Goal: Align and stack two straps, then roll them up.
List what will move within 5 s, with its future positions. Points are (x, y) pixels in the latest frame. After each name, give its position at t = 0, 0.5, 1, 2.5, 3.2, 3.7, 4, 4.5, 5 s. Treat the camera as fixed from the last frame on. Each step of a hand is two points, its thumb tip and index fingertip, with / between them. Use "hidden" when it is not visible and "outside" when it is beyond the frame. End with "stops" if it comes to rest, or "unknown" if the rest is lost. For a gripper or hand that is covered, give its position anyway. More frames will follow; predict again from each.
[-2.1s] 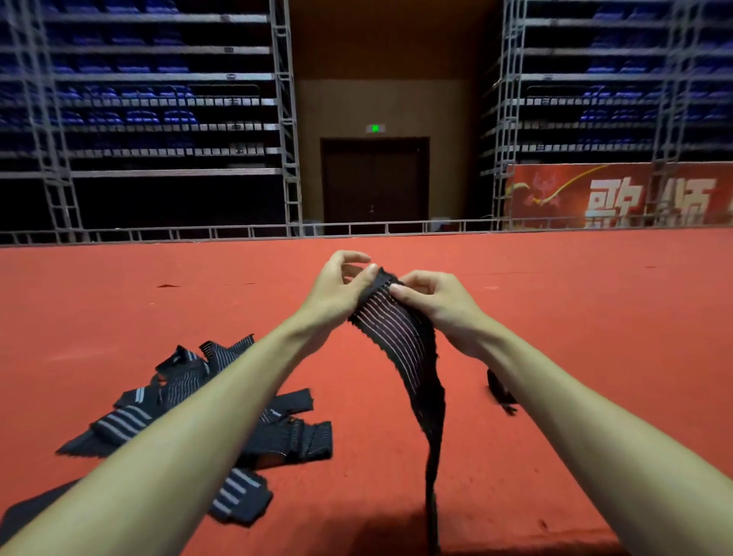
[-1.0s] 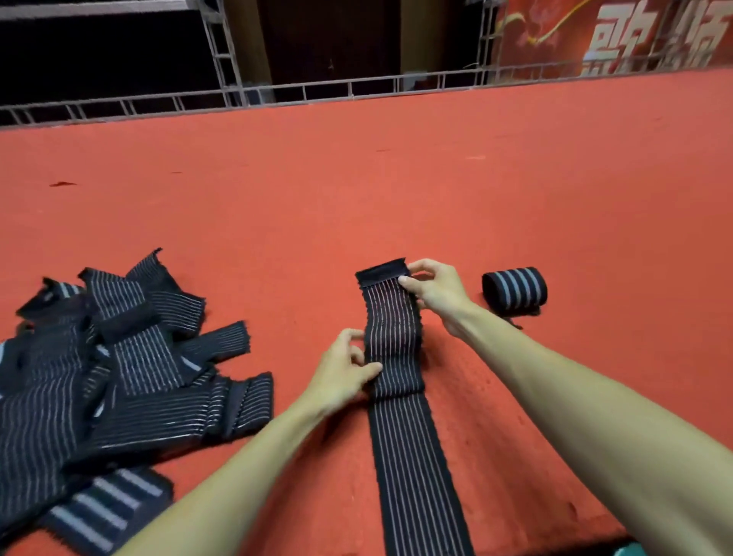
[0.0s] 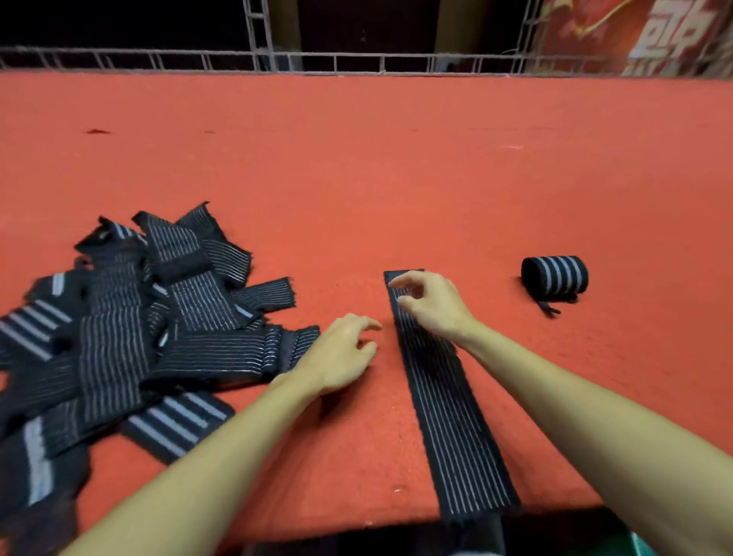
black pinstriped strap: (442, 395) (442, 395) (442, 395) (442, 395) (442, 395) (442, 395) (433, 367) (452, 361) (486, 425)
black pinstriped strap: (223, 355) (225, 360) (236, 359) (408, 323) (374, 393) (372, 397) (365, 403) stops
left hand: (372, 343)/(382, 327) (232, 379)/(249, 366) (240, 375)/(251, 363) (403, 309)/(420, 299) (347, 342)/(336, 318) (370, 319)/(378, 316) (375, 319)/(382, 317) (413, 319)/(398, 294) (429, 324)/(446, 307)
right hand: (404, 300)/(389, 286) (304, 341)/(304, 355) (301, 335)/(304, 337) (444, 155)/(440, 161) (374, 262)/(374, 255) (356, 276)/(363, 273) (401, 271)/(400, 273) (417, 241)/(422, 241) (420, 200)/(428, 207)

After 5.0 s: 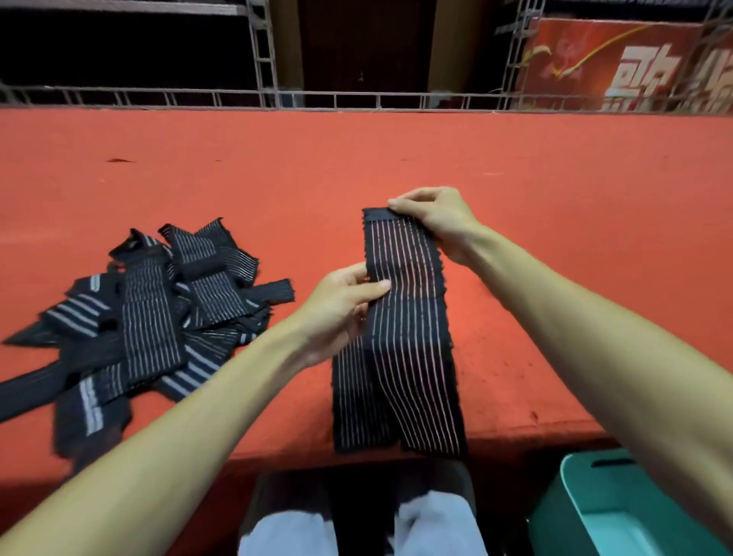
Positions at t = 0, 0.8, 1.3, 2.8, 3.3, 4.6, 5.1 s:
black pinstriped strap: (410, 327) (356, 345) (355, 334) (382, 308) (367, 335) (368, 350) (369, 344)
black pinstriped strap: (357, 395) (357, 395) (361, 368) (380, 321) (371, 358) (372, 374) (373, 367)
left hand: (389, 287)/(403, 278) (335, 281)/(336, 276) (334, 274)/(335, 273) (358, 193)/(380, 201) (349, 253)/(355, 252) (351, 292)/(357, 283) (357, 289)/(357, 278)
right hand: (385, 205)/(391, 209) (357, 281)/(358, 276) (354, 276)/(356, 275) (387, 178)/(377, 175) (370, 237)/(362, 258) (367, 286)/(363, 284) (368, 288)/(366, 281)

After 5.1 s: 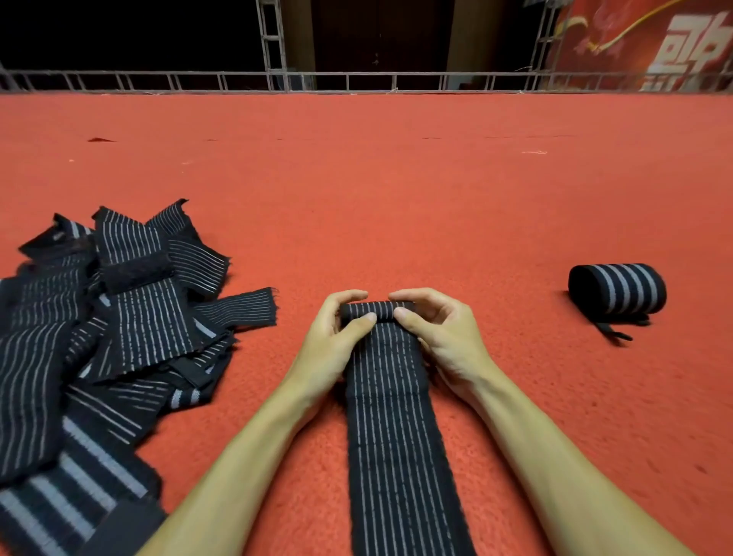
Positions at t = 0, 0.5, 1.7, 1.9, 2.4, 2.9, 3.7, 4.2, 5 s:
black pinstriped strap: (394, 418) (391, 418) (386, 411) (382, 404) (389, 392) (379, 386) (381, 357) (369, 348) (377, 339)
black pinstriped strap: (394, 418) (391, 418) (386, 411) (382, 404) (389, 392) (379, 386) (381, 357) (369, 348) (377, 339)
left hand: (372, 313)/(374, 294) (362, 309)/(374, 307) (361, 321)/(366, 288) (362, 326)/(368, 281) (364, 302)/(367, 302) (365, 331)/(365, 307) (372, 313)/(367, 303) (360, 332)/(363, 300) (365, 319)/(360, 299)
right hand: (392, 312)/(388, 301) (388, 308)/(391, 309) (390, 304)/(379, 294) (390, 300)/(380, 308) (389, 341)/(386, 318) (392, 300)/(378, 294) (396, 338)/(393, 303) (384, 302)/(378, 307) (398, 336)/(398, 313)

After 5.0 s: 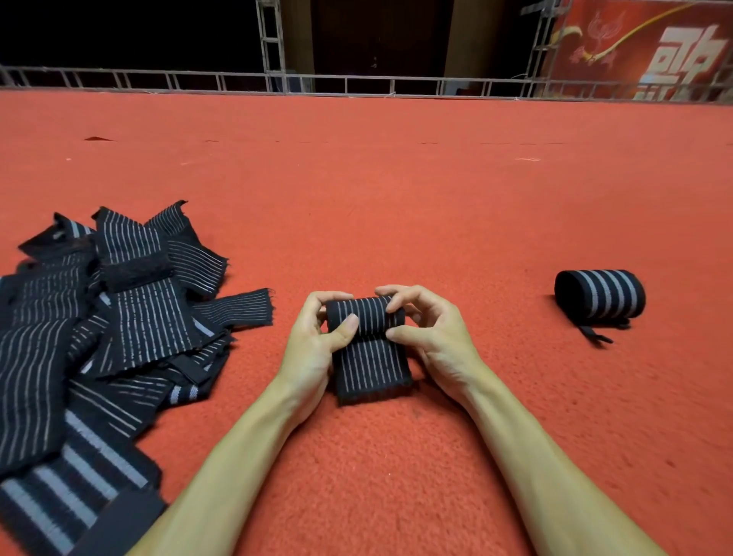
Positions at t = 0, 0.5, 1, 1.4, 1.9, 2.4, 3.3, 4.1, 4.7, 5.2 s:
black pinstriped strap: (368, 338) (371, 325) (374, 320) (548, 321) (600, 328) (612, 328) (622, 327) stops
black pinstriped strap: (368, 338) (371, 325) (374, 320) (548, 321) (600, 328) (612, 328) (622, 327) stops
black pinstriped strap: hidden hidden hidden hidden hidden hidden hidden (82, 449) (231, 515) (225, 544)
black pinstriped strap with velcro patch: (136, 272) (136, 272) (136, 272) (136, 272) (136, 272) (136, 272) (136, 272) (171, 308) (219, 333) (219, 333)
left hand: (358, 319)/(353, 301) (360, 318)/(359, 293) (371, 334)/(355, 296) (547, 337)/(529, 305) (604, 332)/(586, 313) (572, 359)/(559, 323) (86, 421)/(111, 402) (186, 409)/(186, 363) (215, 456)/(243, 442) (217, 408)/(221, 410)
right hand: (389, 336)/(389, 314) (386, 312)/(379, 298) (395, 333)/(394, 293) (595, 335)/(590, 298) (645, 333)/(639, 307) (657, 339)/(648, 310) (178, 369)/(176, 337) (260, 378)/(252, 369) (330, 378)/(317, 395) (424, 270)/(420, 267)

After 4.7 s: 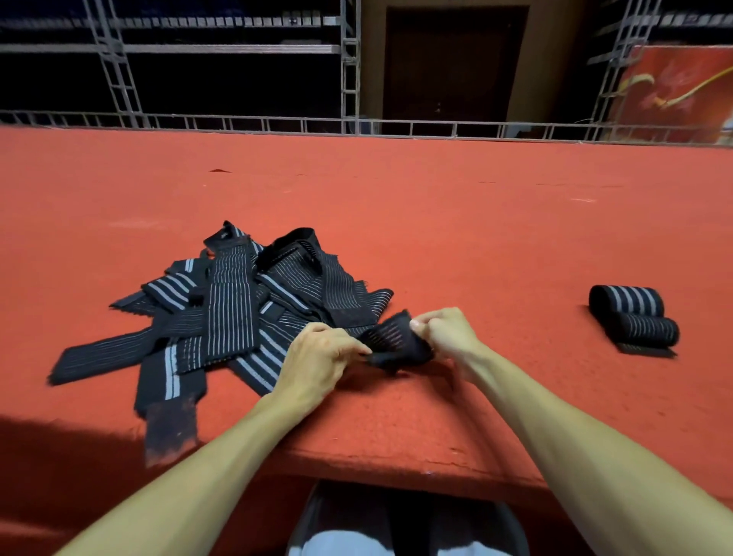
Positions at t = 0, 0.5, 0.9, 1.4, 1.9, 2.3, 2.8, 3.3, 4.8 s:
black pinstriped strap: (395, 340) (429, 292) (610, 280) (679, 406) (541, 404) (535, 406) (555, 444) stops
black pinstriped strap: hidden (345, 360) (345, 360) (345, 360) (345, 360) (345, 360) (345, 360) (345, 360) (403, 340)
left hand: (353, 356)/(367, 352) (362, 323)/(356, 332) (517, 287)/(547, 237) (617, 301)/(615, 283) (502, 353)/(488, 324) (502, 353)/(502, 337) (472, 356)/(491, 346) (298, 347)/(313, 341) (369, 338)/(384, 322)
right hand: (415, 330)/(409, 335) (485, 257)/(484, 252) (584, 168)/(573, 162) (624, 199)/(604, 207) (533, 286)/(519, 278) (503, 310)/(498, 302) (489, 334)/(474, 318) (339, 398)/(339, 364) (417, 345)/(423, 314)

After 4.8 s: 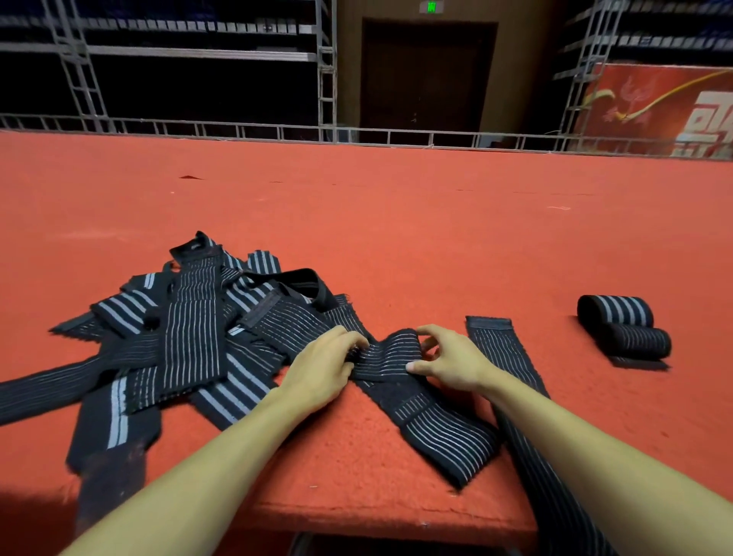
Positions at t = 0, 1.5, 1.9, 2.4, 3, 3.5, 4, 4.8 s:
black pinstriped strap: (389, 361) (483, 429) (455, 422) (429, 431) (449, 422) (537, 380) (664, 410) (446, 409)
black pinstriped strap with velcro patch: (315, 338) (414, 395) (440, 450) stops
left hand: (352, 360)/(369, 341) (466, 431)/(460, 420) (374, 401)/(362, 400) (385, 417)/(380, 381) (410, 358)/(417, 345) (459, 316)/(468, 276) (597, 270)/(599, 257) (440, 363)/(422, 327)
right hand: (405, 366)/(410, 331) (502, 373)/(548, 418) (433, 363)/(450, 361) (438, 408)/(424, 392) (437, 375)/(424, 369) (502, 252)/(503, 253) (624, 114)/(626, 114) (453, 310)/(457, 307)

